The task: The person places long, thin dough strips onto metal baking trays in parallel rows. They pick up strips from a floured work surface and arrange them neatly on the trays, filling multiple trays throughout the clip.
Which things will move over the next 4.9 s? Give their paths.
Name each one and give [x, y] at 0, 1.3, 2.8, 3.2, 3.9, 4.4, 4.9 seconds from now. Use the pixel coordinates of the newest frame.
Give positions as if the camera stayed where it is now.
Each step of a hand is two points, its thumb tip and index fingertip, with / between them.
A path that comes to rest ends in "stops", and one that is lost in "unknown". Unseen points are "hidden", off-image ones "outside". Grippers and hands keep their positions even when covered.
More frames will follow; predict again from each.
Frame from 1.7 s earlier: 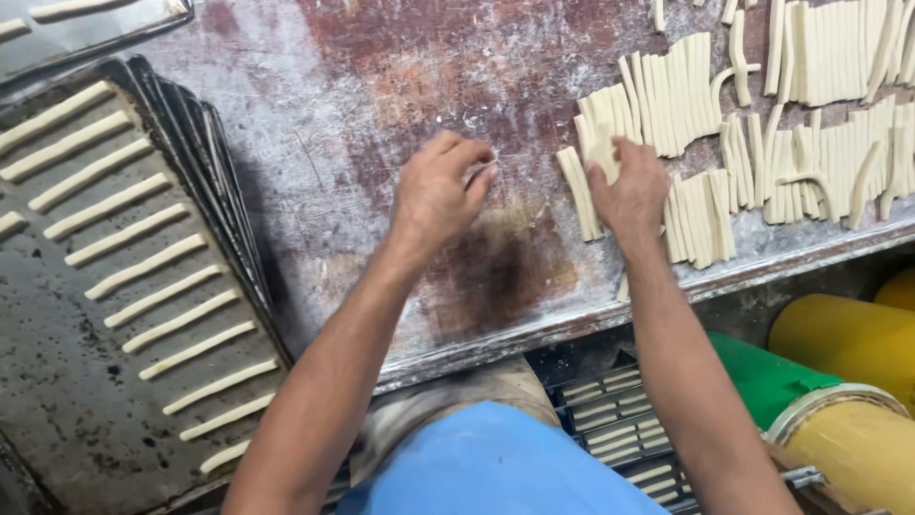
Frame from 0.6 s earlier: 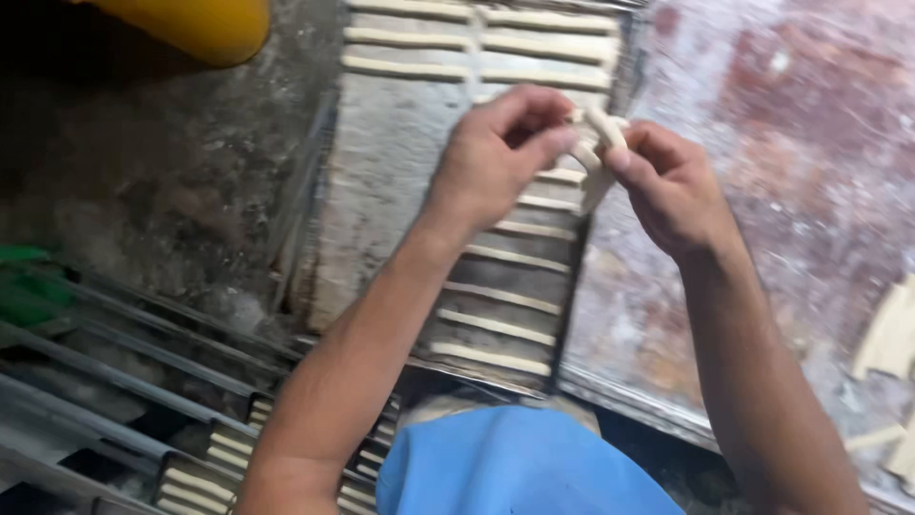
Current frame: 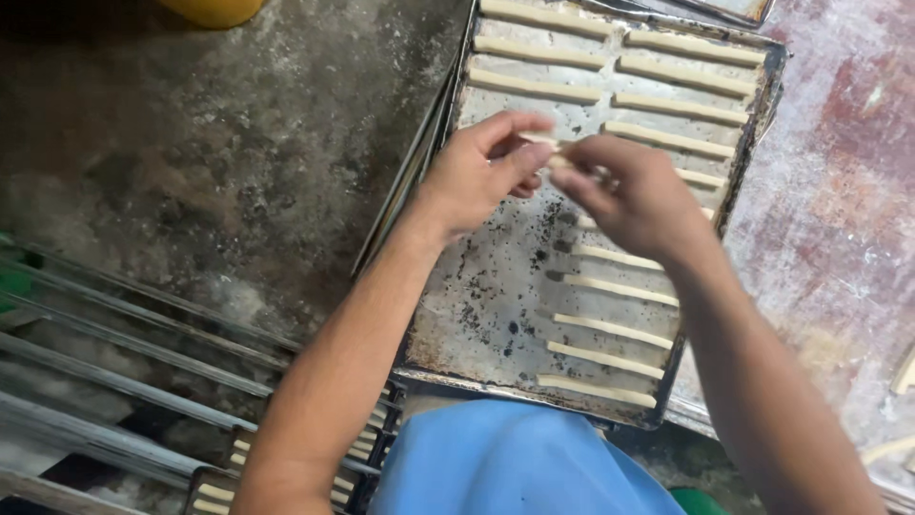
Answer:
dough strip: [543, 142] [538, 127] [529, 124] [531, 124] [527, 126] [521, 116] [521, 116]
dough strip: [569, 164] [613, 98] [525, 152] [525, 152] [525, 152] [526, 155] [512, 152]
dough strip: [558, 154] [516, 177] [516, 177] [516, 177] [516, 177] [516, 177] [508, 190]
left hand: [545, 147]/[546, 122] [504, 143]/[500, 105] [478, 116]/[468, 119] [476, 71]/[468, 84] [485, 106]/[477, 104] [483, 155]/[471, 148] [464, 190]/[458, 181]
right hand: [551, 176]/[551, 167] [613, 111]/[599, 83] [574, 136]/[576, 126] [591, 98]/[593, 104] [577, 142]/[585, 118] [570, 180]/[576, 162] [565, 208]/[565, 195]

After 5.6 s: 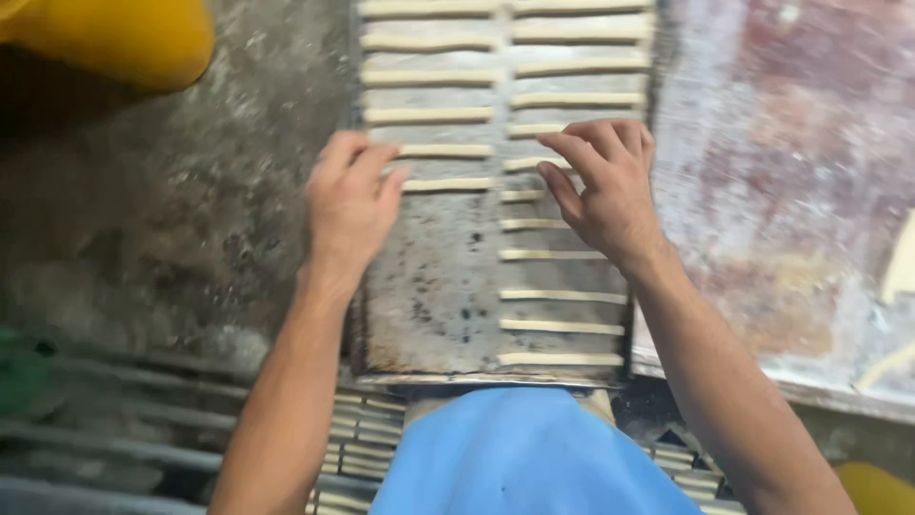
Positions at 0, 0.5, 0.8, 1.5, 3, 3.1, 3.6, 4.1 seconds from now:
dough strip: hidden outside [870, 263] [791, 303] [431, 213] [431, 213] [426, 214] [411, 218]
dough strip: hidden outside [886, 268] [802, 308] [421, 253] stops
dough strip: hidden outside [894, 280] [800, 314] [778, 336] stops
dough strip: hidden [912, 251] [887, 282] [794, 319] [773, 342] stops
dough strip: hidden [899, 257] [880, 285] [788, 323] [779, 354] stops
left hand: [402, 172]/[394, 153] [638, 242]/[638, 234] [713, 270]/[707, 256] [767, 298]/[777, 280] [398, 246]/[397, 241] [391, 235]/[391, 228] [382, 227]/[384, 213] [384, 263]/[376, 248]
right hand: [541, 164]/[541, 138] [910, 240]/outside [867, 226]/[866, 196] [778, 324]/[793, 302] [478, 253]/[468, 242] [480, 252]/[473, 239] [488, 219]/[486, 201] [572, 251]/[572, 236]

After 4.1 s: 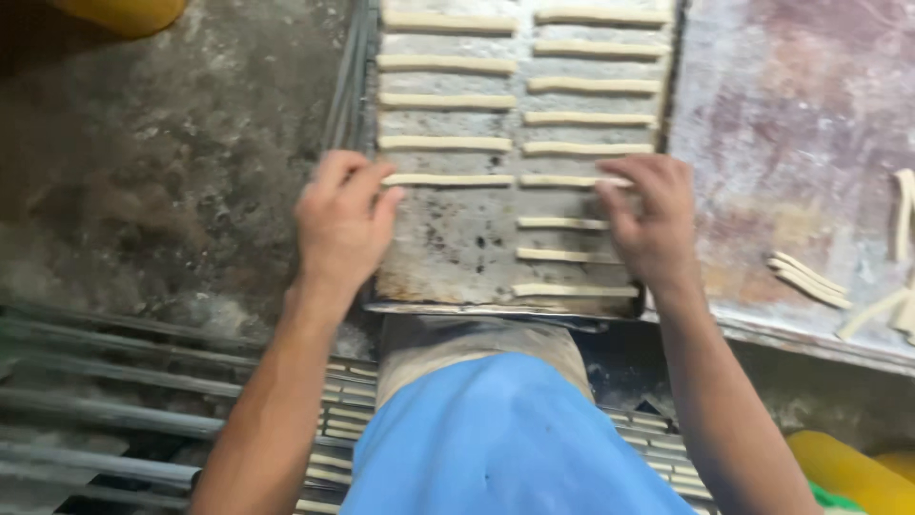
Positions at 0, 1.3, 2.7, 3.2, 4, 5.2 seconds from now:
dough strip: [811, 273] [648, 199] [424, 212] stops
dough strip: [805, 280] [650, 193] [425, 231] [422, 230] [441, 243] [426, 240]
dough strip: [811, 290] [662, 191] [514, 218] [448, 275] [419, 279] [419, 279]
left hand: [399, 192]/[392, 175] [646, 212]/[634, 181] [398, 240]/[389, 223] [406, 282]/[406, 273] [390, 255]/[388, 248] [397, 256]/[391, 243]
right hand: [597, 184]/[599, 166] [649, 229]/[624, 210] [523, 225]/[495, 200] [491, 288]/[482, 272] [491, 254]/[485, 241] [556, 238]/[553, 220]

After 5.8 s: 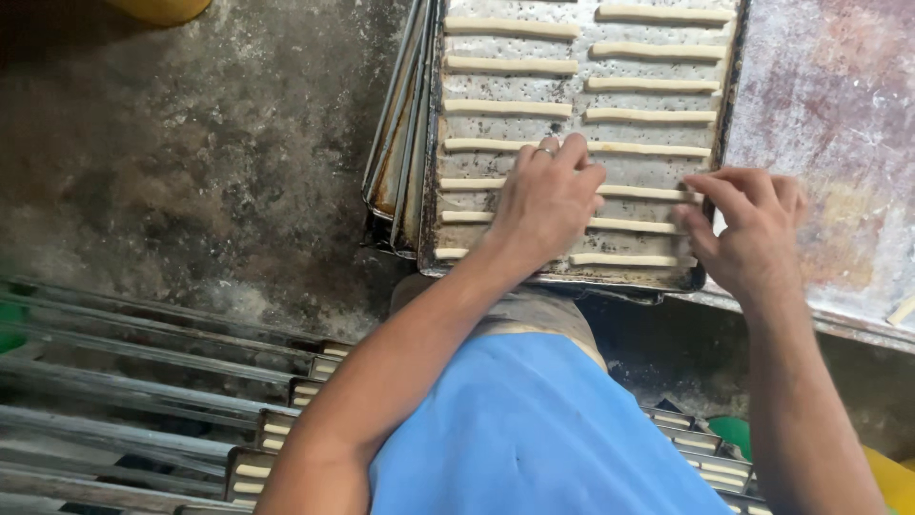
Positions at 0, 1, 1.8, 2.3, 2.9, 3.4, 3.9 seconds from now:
stained metal baking tray with dough strips: [583, 69] [583, 69] [589, 62] outside outside outside outside
gray metal baking tray: hidden hidden hidden [535, 82] [535, 82] [535, 82] [575, 81]
left hand: [605, 200]/[589, 185] [454, 222]/[447, 206] [418, 278]/[408, 216] [613, 107]/[586, 57] [311, 376]/[300, 378] [363, 277]/[348, 261] [421, 234]/[403, 217]
right hand: [676, 216]/[684, 185] [714, 261]/[718, 249] [695, 311]/[712, 252] outside/[911, 132] outside outside [681, 257]/[676, 229]

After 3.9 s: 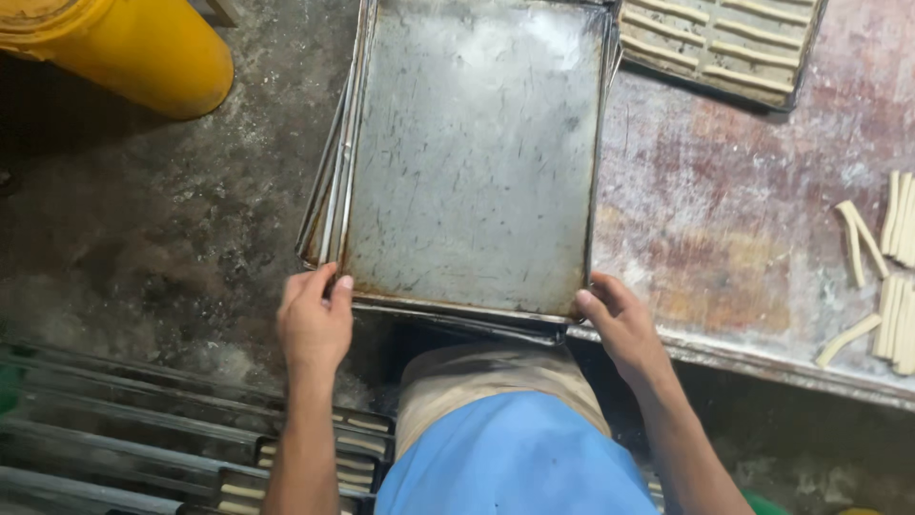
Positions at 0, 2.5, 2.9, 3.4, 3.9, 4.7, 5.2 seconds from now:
stained metal baking tray with dough strips: [718, 17] [764, 21] [749, 45] [497, 139] [536, 242] stops
gray metal baking tray: [476, 150] [677, 262] stops
left hand: [348, 282]/[334, 267] [651, 104]/[640, 100] [598, 179]/[587, 168] [358, 310]/[348, 294] [284, 271]/[276, 255] [344, 272]/[336, 252] [505, 417]/[489, 429]

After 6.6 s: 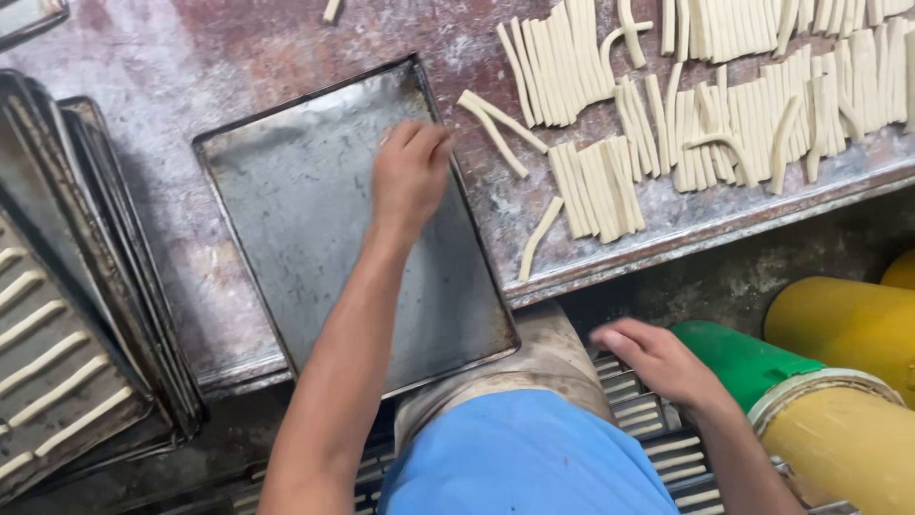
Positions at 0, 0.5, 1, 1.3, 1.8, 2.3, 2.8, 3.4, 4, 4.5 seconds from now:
dough strip: [496, 139] [508, 147] [441, 109] [438, 106] [445, 107] [417, 121] [401, 130] [401, 130] [380, 119] [396, 107]
dough strip: [509, 122] [523, 121] [443, 88] [424, 81] [408, 75] [453, 60] [369, 55] [349, 78] [350, 64] [350, 64]
left hand: [448, 138]/[447, 132] [486, 134]/[481, 118] [411, 105]/[402, 96] [420, 99]/[415, 86] [399, 105]/[398, 95] [364, 134]/[365, 128] [359, 83]/[363, 78] [327, 107]/[329, 107] [343, 143]/[338, 133] outside/[345, 4]
right hand: [608, 333]/[593, 337] [567, 188]/[557, 170] [463, 68]/[452, 70] [428, 90]/[425, 89] [438, 58]/[428, 71] [462, 45]/[447, 42] [384, 83]/[385, 66] [425, 90]/[418, 70] [425, 111]/[423, 98] [432, 71]/[427, 54]

